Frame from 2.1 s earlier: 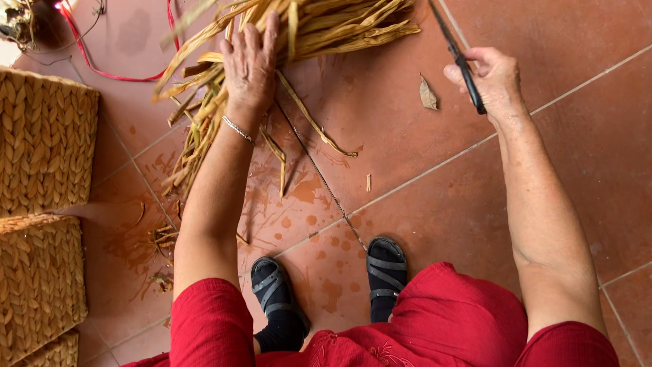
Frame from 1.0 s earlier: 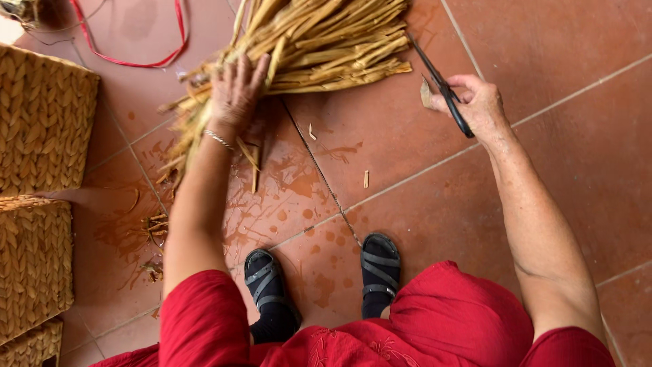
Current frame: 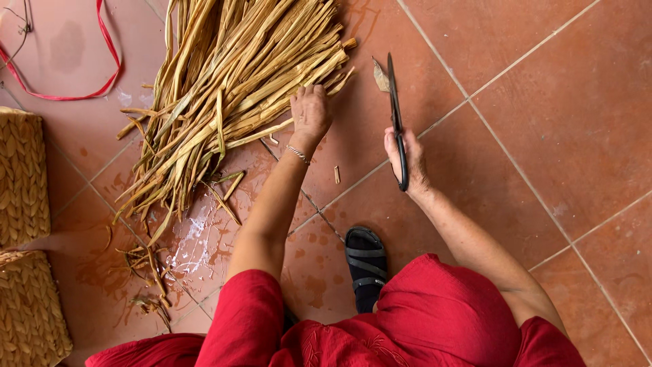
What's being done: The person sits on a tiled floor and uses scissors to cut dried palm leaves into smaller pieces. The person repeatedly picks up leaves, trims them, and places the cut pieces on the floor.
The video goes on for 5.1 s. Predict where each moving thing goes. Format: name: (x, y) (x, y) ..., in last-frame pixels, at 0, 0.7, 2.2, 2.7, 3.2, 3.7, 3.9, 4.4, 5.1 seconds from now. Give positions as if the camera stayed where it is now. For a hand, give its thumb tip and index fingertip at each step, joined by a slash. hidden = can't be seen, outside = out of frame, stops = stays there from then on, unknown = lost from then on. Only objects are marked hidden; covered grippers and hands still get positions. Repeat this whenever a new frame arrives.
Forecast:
black metal scissors: (397, 124) (365, 129) (365, 137) (367, 136) (374, 132) (362, 131) (361, 128) (376, 124) (359, 132)
dried leaf strip: (263, 133) (276, 173) (298, 150) (298, 150) (298, 150) (298, 150) hidden hidden hidden
left hand: (322, 99)/(323, 96) (327, 116)/(330, 121) (332, 110)/(328, 112) (334, 118)/(332, 121) (308, 92)/(309, 78) (321, 109)/(318, 107) (327, 118)/(323, 118) (340, 131)/(335, 128) (323, 113)/(317, 113)
right hand: (387, 136)/(387, 132) (362, 139)/(357, 133) (364, 144)/(357, 146) (364, 141)/(359, 147) (371, 142)/(366, 145) (361, 138)/(356, 137) (358, 135)/(354, 135) (372, 129)/(360, 137) (358, 138)/(350, 144)

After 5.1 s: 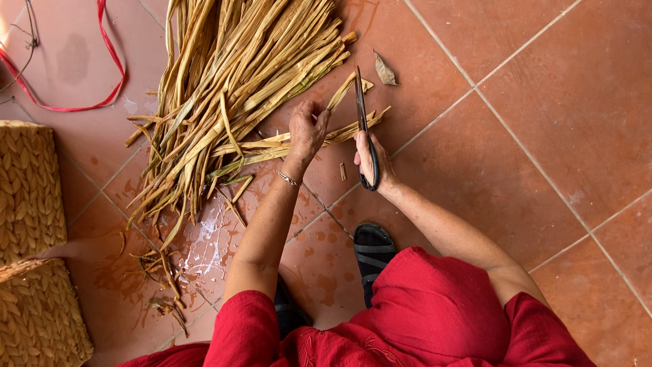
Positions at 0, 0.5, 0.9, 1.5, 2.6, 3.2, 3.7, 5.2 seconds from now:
black metal scissors: (364, 127) (360, 125) (362, 126) (380, 118) (363, 118) (372, 121) (371, 124) (379, 125)
left hand: (327, 110)/(321, 111) (324, 111)/(325, 106) (331, 115)/(330, 119) (333, 103)/(330, 97) (323, 118)/(320, 116) (328, 124)/(327, 123) (311, 83)/(311, 76) (324, 134)/(330, 117)
right hand: (363, 133)/(355, 140) (359, 132)/(352, 134) (360, 133)/(353, 139) (376, 123)/(365, 131) (359, 122)/(352, 129) (370, 123)/(358, 133) (370, 129)/(359, 135) (375, 113)/(373, 135)

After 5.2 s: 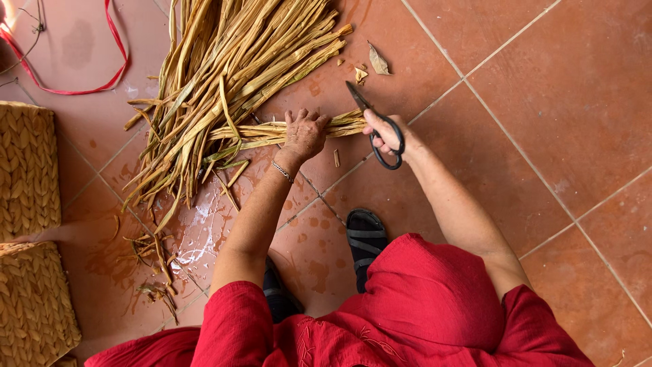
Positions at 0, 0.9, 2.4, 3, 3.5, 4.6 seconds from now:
black metal scissors: (374, 120) (392, 29) (364, 120) (361, 124) (358, 127) (355, 137)
dried leaf strip: hidden hidden (267, 121) (260, 121) (258, 121) (253, 124)
left hand: (320, 130)/(327, 113) (219, 65)/(209, 56) (335, 103)/(334, 105) (350, 94)/(354, 92) stops
right hand: (370, 108)/(368, 131) (374, 60)/(393, 24) (368, 126)/(356, 125) (359, 132)/(353, 124) (354, 136)/(355, 125) (346, 144)/(350, 142)

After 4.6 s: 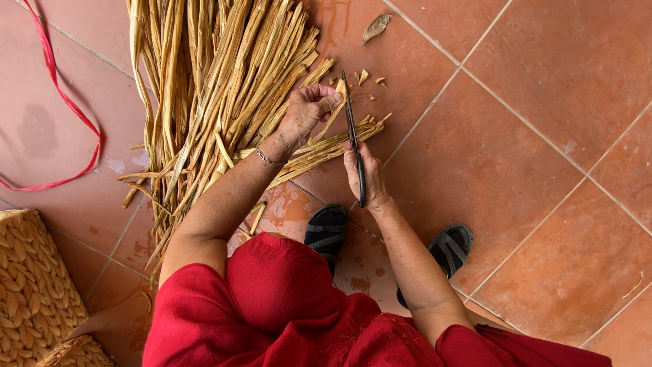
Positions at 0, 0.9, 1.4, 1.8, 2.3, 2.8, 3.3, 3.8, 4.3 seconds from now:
black metal scissors: (354, 140) (356, 141) (348, 130) (354, 127) (360, 127) (349, 132) (350, 130) (360, 133) (343, 134)
dried leaf strip: hidden hidden (260, 142) (250, 149) (249, 151) (249, 150) (250, 151) hidden hidden
left hand: (339, 96)/(336, 97) (299, 84)/(297, 77) (317, 99)/(314, 97) (317, 108)/(318, 103) (320, 107)/(318, 103) (320, 100)/(316, 101) (325, 110)/(322, 109) (314, 104)/(313, 88) (314, 91)/(317, 94)
right hand: (348, 151)/(348, 144) (352, 149)/(346, 146) (346, 136)/(339, 132) (351, 133)/(341, 129) (355, 133)/(344, 136) (352, 138)/(338, 136) (350, 135)/(336, 137) (357, 138)/(345, 138) (339, 141)/(334, 138)

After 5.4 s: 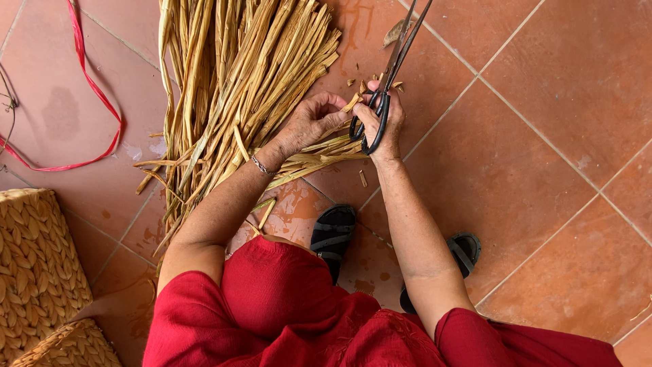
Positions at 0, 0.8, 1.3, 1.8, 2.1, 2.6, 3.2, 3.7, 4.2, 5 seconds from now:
black metal scissors: (386, 84) (386, 80) (351, 127) (353, 127) (355, 130) (378, 128) (351, 136) (357, 133) (373, 130) (360, 135)
dried leaf strip: (290, 138) (291, 139) (290, 135) (291, 138) (293, 139) (306, 138) hidden hidden hidden hidden
dried leaf strip: hidden hidden hidden hidden hidden hidden (285, 132) (294, 140) (307, 136) hidden
left hand: (343, 115)/(345, 109) (338, 100)/(339, 108) (332, 88)/(335, 89) (337, 93)/(339, 98) (341, 96)/(342, 102) (331, 107)/(332, 88) (331, 97)/(327, 95) (344, 109)/(339, 112) (331, 102)/(329, 96) (304, 84)/(304, 76)
right hand: (357, 105)/(371, 84) (356, 103)/(369, 86) (351, 135)/(343, 130) (349, 136)/(346, 131) (350, 139)/(349, 139) (371, 133)/(361, 135) (347, 143)/(343, 141) (353, 139)/(348, 138) (368, 136)/(357, 137) (357, 141)/(347, 141)

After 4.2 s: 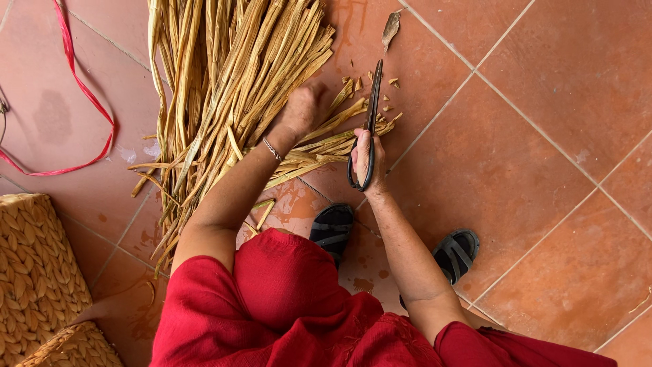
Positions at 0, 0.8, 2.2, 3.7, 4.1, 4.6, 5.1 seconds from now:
black metal scissors: (370, 126) (357, 132) (368, 128) (373, 122) (360, 126) (357, 109) (362, 101)
dried leaf strip: hidden hidden hidden hidden (242, 108) (273, 124) (276, 126)
left hand: (327, 99)/(325, 93) (300, 81)/(299, 73) (295, 78)/(301, 56) (309, 85)/(310, 81) (285, 61)/(287, 57) (306, 98)/(310, 92) (309, 105)/(313, 98)
right hand: (365, 133)/(354, 133) (354, 138)/(344, 139) (365, 133)/(354, 135) (368, 126)/(356, 129) (355, 134)/(347, 131) (361, 116)/(345, 110) (361, 110)/(350, 105)

